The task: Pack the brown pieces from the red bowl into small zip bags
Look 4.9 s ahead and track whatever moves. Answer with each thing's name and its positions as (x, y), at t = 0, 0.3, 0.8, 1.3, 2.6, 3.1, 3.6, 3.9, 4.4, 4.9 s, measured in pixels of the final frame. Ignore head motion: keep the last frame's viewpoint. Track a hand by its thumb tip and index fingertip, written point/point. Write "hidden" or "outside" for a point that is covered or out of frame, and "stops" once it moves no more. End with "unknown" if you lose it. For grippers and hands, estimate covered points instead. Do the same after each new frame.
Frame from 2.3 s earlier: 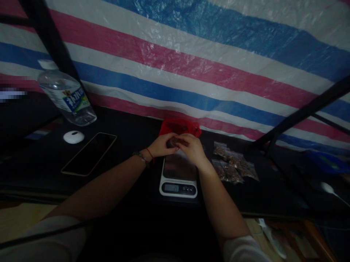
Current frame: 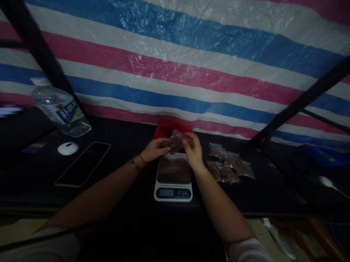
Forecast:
small zip bag of brown pieces: (175, 143) (176, 144) (173, 139) (171, 140) (175, 154) (174, 156) (174, 158) (173, 158) (167, 141) (209, 136)
left hand: (171, 149)/(173, 143) (174, 151)/(174, 146) (174, 149)/(175, 141) (173, 149)/(173, 141) (171, 142)/(169, 146) (173, 144)/(171, 146) (173, 147)/(173, 148) (173, 147)/(172, 148) (162, 134)/(160, 135) (165, 137)/(164, 139)
right hand: (184, 141)/(184, 135) (182, 141)/(180, 142) (174, 147)/(175, 140) (174, 147)/(175, 141) (180, 143)/(179, 145) (177, 145)/(176, 145) (174, 147)/(174, 147) (175, 145)/(173, 148) (192, 137)/(187, 135) (209, 135)/(211, 132)

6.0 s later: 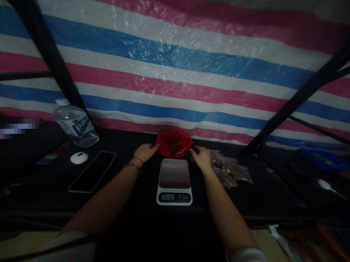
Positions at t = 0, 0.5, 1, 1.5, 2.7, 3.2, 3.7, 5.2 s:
left hand: (159, 146)/(154, 153) (154, 132)/(156, 134) (161, 144)/(157, 142) (153, 140)/(153, 136) (152, 134)/(155, 136) (167, 150)/(167, 145) (171, 146)/(168, 145) (165, 146)/(166, 147)
right hand: (192, 149)/(194, 147) (192, 136)/(191, 138) (194, 147)/(199, 142) (187, 137)/(187, 134) (194, 133)/(192, 130) (179, 150)/(177, 140) (185, 143)/(181, 139) (184, 143)/(181, 142)

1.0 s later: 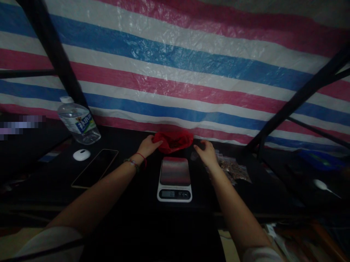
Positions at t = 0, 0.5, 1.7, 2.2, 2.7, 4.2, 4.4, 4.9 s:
small zip bag of brown pieces: hidden hidden hidden hidden hidden (173, 147) (166, 141) (167, 145)
left hand: (162, 143)/(158, 141) (154, 138)/(154, 135) (153, 133)/(156, 135) (168, 149)/(168, 144) (171, 145)/(169, 144) (166, 144)/(167, 145) (167, 144)/(167, 145) (171, 150)/(172, 152)
right hand: (194, 146)/(199, 142) (188, 136)/(188, 134) (194, 132)/(192, 129) (180, 149)/(177, 139) (185, 142)/(182, 138) (184, 142)/(181, 141) (179, 148)/(178, 145) (173, 153)/(170, 149)

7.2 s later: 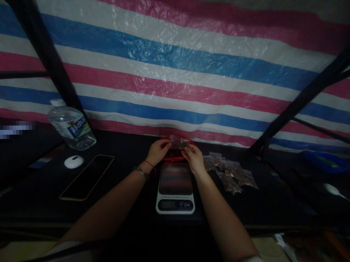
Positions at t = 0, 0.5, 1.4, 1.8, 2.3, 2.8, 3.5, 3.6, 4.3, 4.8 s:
small zip bag of brown pieces: (208, 163) (208, 163) (208, 163) (208, 162) (207, 161) (209, 149) (177, 153) stops
small zip bag of brown pieces: (179, 143) (180, 149) (176, 147) (182, 160) (204, 182) stops
left hand: (170, 145)/(171, 143) (172, 153)/(168, 141) (171, 150)/(169, 140) (177, 156)/(179, 150) (171, 152)/(174, 149) (169, 152)/(172, 149) (173, 152)/(169, 153) (173, 152)/(169, 154) (175, 153)/(176, 154) (176, 154)/(176, 157)
right hand: (185, 148)/(186, 146) (187, 147)/(186, 146) (190, 145)/(188, 145) (187, 156)/(186, 155) (208, 168)/(213, 168) (207, 150)/(209, 146) (181, 152)/(185, 143) (181, 151)/(184, 143) (173, 157)/(172, 150) (176, 155)/(174, 155)

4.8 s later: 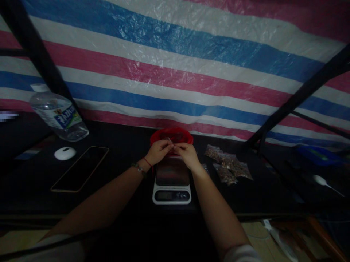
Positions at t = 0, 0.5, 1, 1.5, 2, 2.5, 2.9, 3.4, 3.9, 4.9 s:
small zip bag of brown pieces: (172, 146) (173, 147) (174, 144) (176, 139) (176, 138) (173, 144) (174, 141) (175, 137) (186, 148) (207, 171)
left hand: (173, 146)/(173, 149) (171, 149)/(170, 153) (167, 144)/(170, 147) (164, 137)/(165, 137) (167, 140)/(168, 137) (174, 150)/(171, 135) (169, 145)/(171, 136) (169, 141)/(167, 133) (175, 148)/(176, 144) (171, 146)/(174, 145)
right hand: (174, 147)/(172, 147) (180, 146)/(179, 150) (182, 141)/(183, 134) (182, 142)/(184, 139) (185, 139)/(185, 138) (180, 142)/(177, 140) (181, 141)/(179, 138) (183, 140)/(184, 138) (190, 143)/(189, 142) (226, 164)/(224, 162)

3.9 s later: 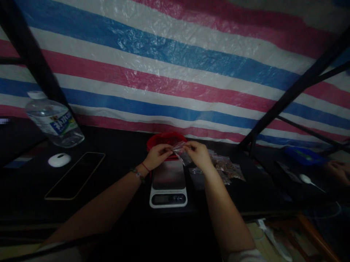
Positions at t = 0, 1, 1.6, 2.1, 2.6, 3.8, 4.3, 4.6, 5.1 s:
small zip bag of brown pieces: (182, 152) (201, 173) stops
small zip bag of brown pieces: (223, 177) (219, 173) (168, 146) (164, 145) (165, 147) (168, 145) (169, 146) stops
left hand: (172, 152)/(173, 148) (168, 151)/(170, 149) (163, 143)/(163, 143) (166, 146)/(166, 146) (168, 149)/(168, 151) (160, 146)/(163, 147) (160, 146)/(161, 137) (168, 152)/(166, 138) (167, 151)/(167, 139)
right hand: (186, 147)/(185, 146) (220, 167)/(219, 164) (173, 139)/(173, 137) (166, 150)/(164, 143) (169, 150)/(165, 150) (176, 145)/(176, 137) (177, 144)/(176, 142) (176, 144)/(172, 143) (180, 143)/(176, 142)

